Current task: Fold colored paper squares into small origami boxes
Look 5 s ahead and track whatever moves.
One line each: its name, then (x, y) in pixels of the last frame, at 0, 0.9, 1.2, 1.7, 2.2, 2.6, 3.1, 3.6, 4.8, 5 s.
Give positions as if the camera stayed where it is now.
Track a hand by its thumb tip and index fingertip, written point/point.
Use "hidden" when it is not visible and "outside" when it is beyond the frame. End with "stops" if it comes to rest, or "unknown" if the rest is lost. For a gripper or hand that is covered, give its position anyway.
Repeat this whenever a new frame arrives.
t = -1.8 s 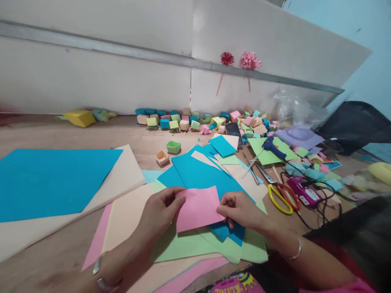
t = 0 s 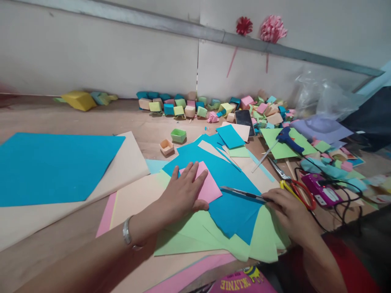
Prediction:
pink paper piece: (206, 184) (208, 185) (208, 185) (208, 185) (213, 183) (215, 184) (215, 184) (215, 184) (214, 193) (216, 195)
slim metal utility knife: (247, 195) (244, 197) (245, 199) (234, 203) (243, 197) (241, 197) (237, 201) (230, 204) (245, 167) (245, 167)
left hand: (209, 206)/(207, 173) (209, 206)/(209, 174) (209, 206)/(209, 174) (209, 206)/(209, 174) (206, 207)/(214, 182) (211, 203)/(217, 182) (211, 203)/(217, 183) (208, 195)/(216, 185) (205, 187)/(207, 177) (205, 189)/(208, 178)
right hand: (270, 202)/(262, 199) (266, 199)/(253, 196) (270, 202)/(255, 199) (259, 204)/(244, 200) (269, 200)/(253, 196) (269, 201)/(250, 195) (263, 202)/(246, 196) (254, 204)/(241, 200) (227, 186)/(227, 184) (228, 187)/(228, 183)

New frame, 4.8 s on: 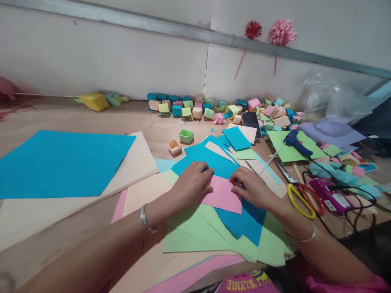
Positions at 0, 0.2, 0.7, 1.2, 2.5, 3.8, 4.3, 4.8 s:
pink paper piece: (221, 194) (223, 195) (220, 192) (218, 191) (225, 169) (217, 186) (217, 189) (219, 186)
left hand: (212, 187)/(214, 177) (212, 189)/(214, 179) (208, 181)/(209, 186) (205, 183)/(207, 187) (210, 166)/(212, 156) (206, 187)/(200, 194) (207, 191)/(209, 180) (204, 186)/(206, 187)
right hand: (234, 187)/(233, 185) (234, 188)/(234, 184) (235, 181)/(230, 186) (235, 181)/(231, 189) (242, 173)/(240, 166) (232, 184)/(238, 191) (232, 188)/(231, 187) (232, 184)/(235, 190)

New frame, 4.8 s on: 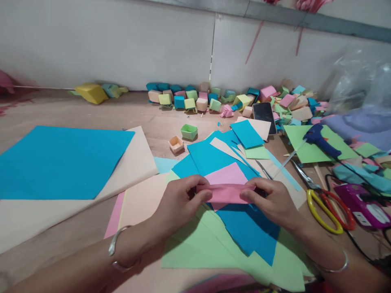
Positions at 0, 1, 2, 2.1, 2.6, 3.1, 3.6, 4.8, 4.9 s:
pink paper piece: (225, 194) (223, 191) (227, 192) (226, 193) (228, 194) (224, 190) (237, 196) (234, 197) (234, 190)
left hand: (208, 192)/(210, 194) (215, 191)/(214, 193) (212, 186)/(213, 183) (211, 186)/(213, 184) (216, 191)/(215, 190) (212, 186)/(215, 184) (232, 196)/(227, 204) (219, 195)/(217, 204) (218, 189)/(217, 197)
right hand: (242, 191)/(245, 197) (239, 190)/(240, 192) (246, 185)/(241, 183) (247, 187)/(242, 185) (249, 183)/(243, 189) (244, 189)/(238, 182) (242, 196)/(237, 192) (249, 191)/(250, 196) (250, 184)/(252, 188)

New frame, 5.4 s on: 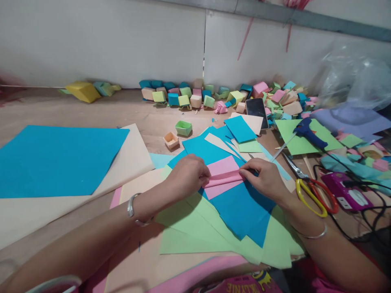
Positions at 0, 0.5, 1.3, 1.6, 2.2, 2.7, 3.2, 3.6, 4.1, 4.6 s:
pink paper piece: (225, 178) (227, 178) (230, 180) (226, 180) (224, 183) (226, 181) (224, 178) (225, 179) (225, 181) (228, 186)
left hand: (206, 176)/(211, 178) (220, 179)/(221, 184) (221, 179)/(218, 186) (216, 188)/(213, 194) (219, 192)/(210, 190) (212, 181)/(210, 187) (209, 179)/(209, 180) (211, 177)/(209, 182) (210, 178)/(211, 183) (221, 186)/(214, 194)
right hand: (242, 171)/(240, 174) (240, 171)/(239, 175) (248, 180)/(243, 177) (240, 186)/(228, 177) (239, 184)/(229, 177) (238, 179)/(233, 181) (234, 176)/(233, 175) (234, 178)/(237, 181) (241, 175)/(240, 182) (235, 186)/(234, 187)

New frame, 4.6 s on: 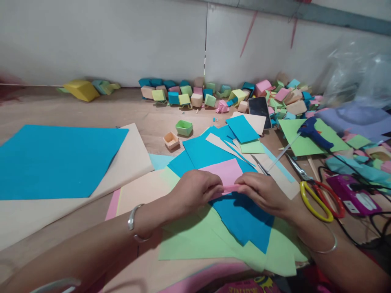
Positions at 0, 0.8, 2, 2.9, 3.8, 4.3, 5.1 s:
pink paper piece: (230, 189) (233, 185) (230, 183) (236, 183) (226, 185) (223, 187) (222, 188)
left hand: (223, 189)/(216, 197) (227, 187)/(224, 191) (211, 185)/(217, 189) (239, 212)/(235, 183) (213, 213)/(205, 214) (212, 209)/(204, 213) (210, 181)/(209, 189)
right hand: (237, 189)/(236, 190) (243, 180)/(240, 185) (239, 176)/(242, 183) (240, 175)/(246, 178) (246, 194)/(240, 192) (244, 179)/(235, 172) (237, 193)/(236, 201)

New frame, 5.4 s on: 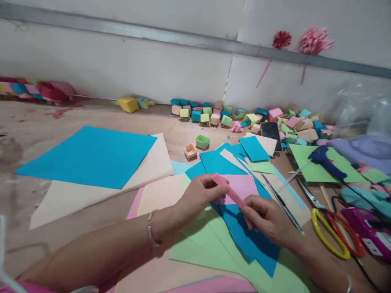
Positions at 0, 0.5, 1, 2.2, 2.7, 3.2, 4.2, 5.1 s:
pink paper piece: (231, 192) (221, 176) (228, 176) (227, 174) (230, 175) (232, 184) (239, 170) (236, 173)
left hand: (231, 189)/(230, 195) (232, 174)/(228, 184) (237, 186)/(232, 186) (241, 201)/(235, 194) (245, 199)/(236, 194) (240, 200)/(240, 198) (237, 192)/(231, 193) (233, 191)/(236, 194)
right hand: (242, 207)/(248, 222) (249, 208)/(241, 206) (241, 197)/(232, 195) (237, 194)/(239, 195) (234, 198)/(242, 191) (241, 199)/(245, 193) (240, 194)/(236, 193) (241, 193)/(238, 191)

